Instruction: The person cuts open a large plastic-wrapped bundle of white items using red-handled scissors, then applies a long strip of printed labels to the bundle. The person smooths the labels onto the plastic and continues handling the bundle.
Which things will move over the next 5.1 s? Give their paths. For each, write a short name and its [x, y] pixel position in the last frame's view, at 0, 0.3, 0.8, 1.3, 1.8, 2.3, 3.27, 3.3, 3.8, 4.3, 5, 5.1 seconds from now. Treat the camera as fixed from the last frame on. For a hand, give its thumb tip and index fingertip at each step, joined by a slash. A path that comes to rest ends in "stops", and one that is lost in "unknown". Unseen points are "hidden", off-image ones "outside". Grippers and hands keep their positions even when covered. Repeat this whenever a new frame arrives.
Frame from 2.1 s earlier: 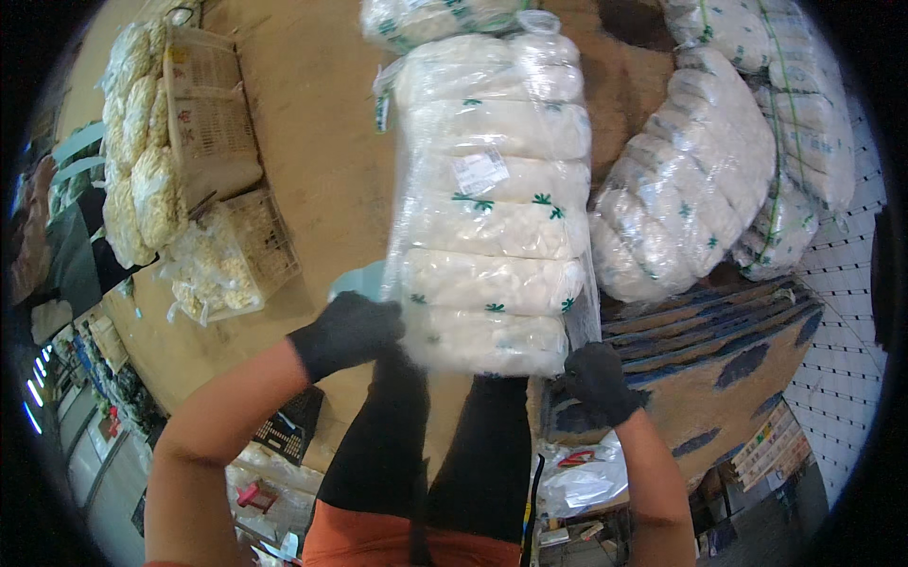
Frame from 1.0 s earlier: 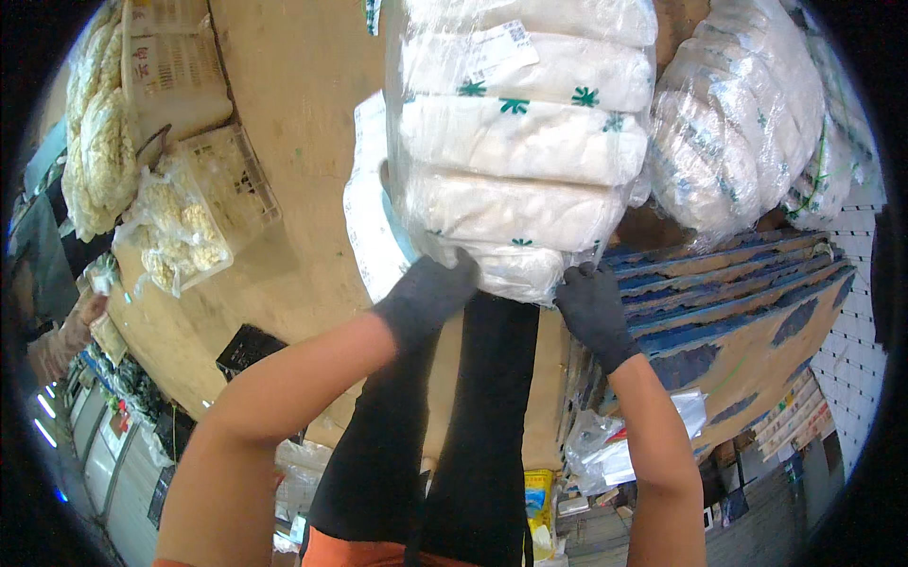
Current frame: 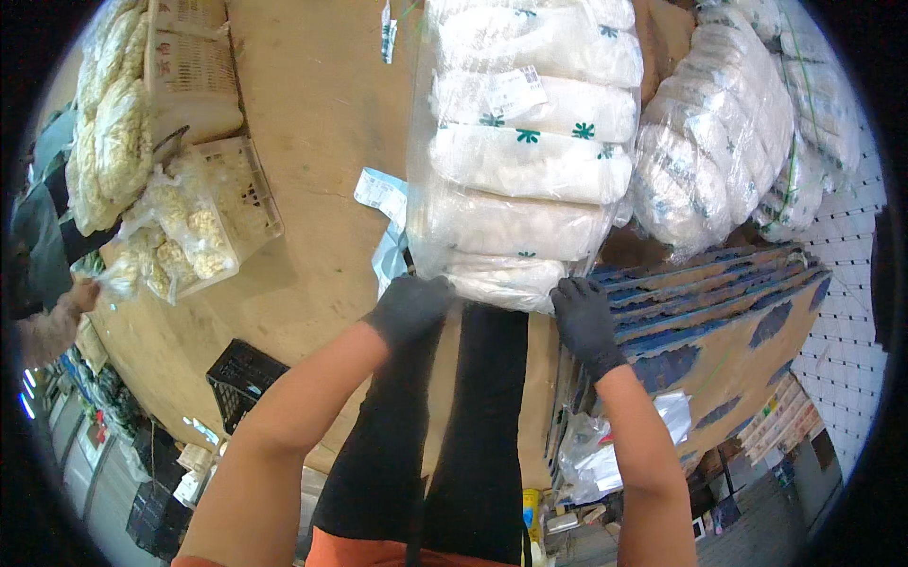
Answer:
long blue-backed strip of printed labels: [387, 227] [401, 284] [403, 287] [386, 307] [395, 298] [356, 278] [377, 279] [376, 283] [420, 295] [416, 295] [406, 313] [395, 307]
white printed label: hidden hidden [405, 391] [400, 404] [491, 327] [611, 159] [533, 168] [532, 167] [547, 161] stops
white printed label: hidden hidden hidden hidden hidden hidden hidden hidden [426, 371] [427, 366] [483, 327] [531, 287]
left hand: [441, 300]/[444, 295] [407, 314]/[404, 291] [407, 402]/[404, 378] [414, 406]/[399, 389] [367, 382]/[359, 365] [423, 353]/[414, 304] [489, 355]/[483, 351] [488, 354]/[484, 349] [418, 316]/[391, 276] [430, 374]/[426, 351] [408, 380]/[402, 354] [374, 370]/[370, 350]
right hand: [562, 306]/[558, 292] [485, 358]/[484, 342] [455, 363]/[468, 333] [409, 398]/[415, 383] [513, 318]/[510, 315] [636, 175]/[637, 174] [502, 207]/[525, 166] [498, 212]/[523, 166] [461, 351]/[469, 331] [480, 306]/[508, 271] [507, 318]/[508, 314] [548, 291]/[550, 286]

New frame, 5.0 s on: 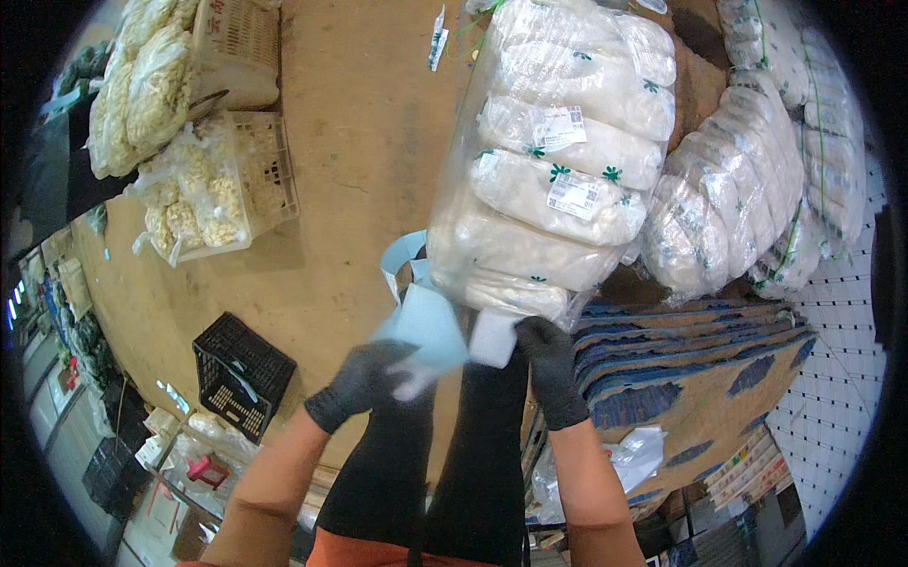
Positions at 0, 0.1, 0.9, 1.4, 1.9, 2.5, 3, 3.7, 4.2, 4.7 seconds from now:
long blue-backed strip of printed labels: [420, 315] [409, 307] [431, 311] [435, 303] [415, 306] [408, 317] [412, 313] [422, 310] [433, 296] [414, 313]
white printed label: [492, 339] [542, 308] [552, 255] stops
white printed label: hidden hidden [422, 374] [433, 373] [431, 389] [530, 277] [523, 287] stops
white printed label: hidden hidden hidden hidden hidden hidden hidden [424, 373] [449, 362] [447, 375]
left hand: [412, 378]/[410, 353] [379, 365]/[378, 345] [416, 367]/[413, 337] [427, 385]/[426, 372] [424, 387]/[429, 381] [381, 387]/[383, 363] [389, 391]/[393, 366] [423, 372]/[424, 337] [442, 374]/[443, 362] [449, 387]/[449, 362]
right hand: [514, 333]/[514, 330] [556, 314]/[558, 310] [504, 314]/[516, 291] [480, 343]/[495, 325] [442, 380]/[441, 370] [526, 300]/[527, 293] [510, 306]/[511, 297] [469, 370]/[466, 371] [486, 338]/[489, 332] [447, 372]/[447, 357]

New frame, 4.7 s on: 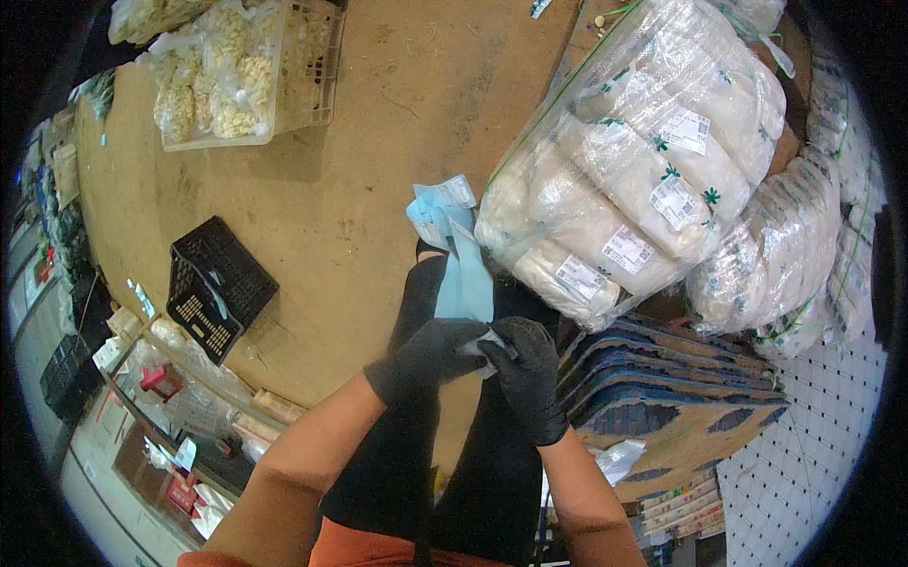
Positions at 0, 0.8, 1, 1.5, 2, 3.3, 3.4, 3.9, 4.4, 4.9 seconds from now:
long blue-backed strip of printed labels: [463, 269] [432, 301] [440, 297] [425, 317] [453, 310] [479, 297] [480, 297] [494, 289] [516, 279] [532, 261]
white printed label: [485, 350] [443, 391] [434, 394] [438, 400] [445, 403] [422, 425] [421, 425] [413, 433] [414, 434] [421, 428]
left hand: [481, 363]/[485, 334] [434, 397]/[448, 372] [428, 401]/[440, 368] [434, 403]/[437, 345] [430, 410]/[440, 383] [415, 426]/[425, 399] [415, 426]/[427, 400] [409, 432]/[421, 411] [407, 433]/[411, 419] [403, 434]/[409, 421]
right hand: [490, 348]/[495, 332] [502, 307]/[505, 286] [507, 290]/[514, 265] [484, 326]/[484, 311] [493, 340]/[489, 326] [578, 156]/[576, 163] [576, 151]/[577, 159] [606, 106]/[606, 112] [649, 66]/[650, 82] [668, 16]/[674, 32]

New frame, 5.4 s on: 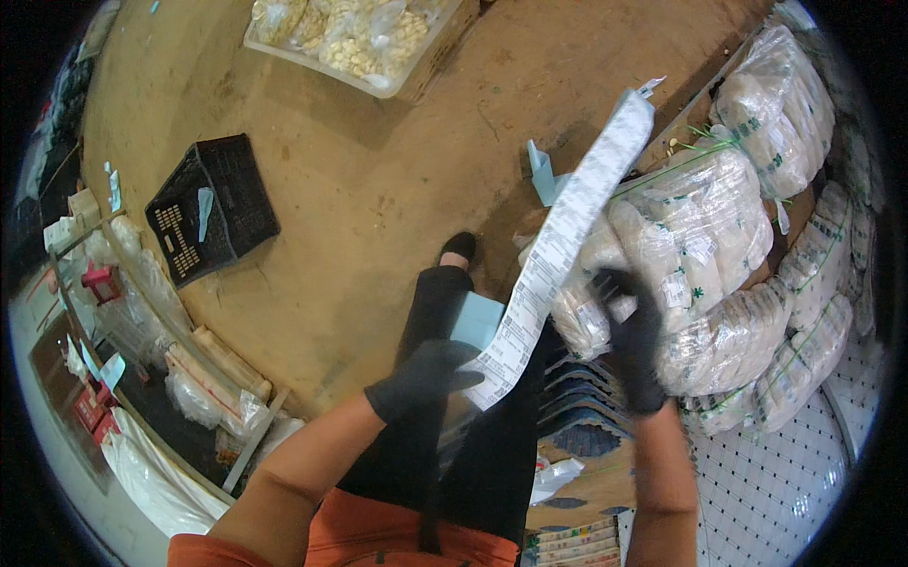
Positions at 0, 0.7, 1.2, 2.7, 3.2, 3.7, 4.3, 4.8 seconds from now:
large plastic-wrapped bundle of white packs: [661, 244] [661, 244] [648, 246] [624, 251] stops
long blue-backed strip of printed labels: [565, 234] [498, 201] [470, 189] [476, 192] stops
white printed label: [484, 386] [515, 356] [597, 320] [558, 301] [554, 299] [552, 298] [558, 302] [558, 302]
left hand: [477, 380]/[478, 366] [463, 352]/[465, 337] [548, 291]/[560, 283] [531, 291]/[531, 290] [532, 293]/[534, 292] [531, 294]/[532, 292] [530, 290]/[534, 288] [535, 298]/[546, 291]
right hand: [595, 297]/[607, 276] [534, 357]/[531, 357] [606, 331]/[609, 332] [568, 306]/[581, 297] [563, 312]/[566, 317] [557, 312]/[567, 313] [602, 296]/[605, 297] [587, 291]/[591, 295]

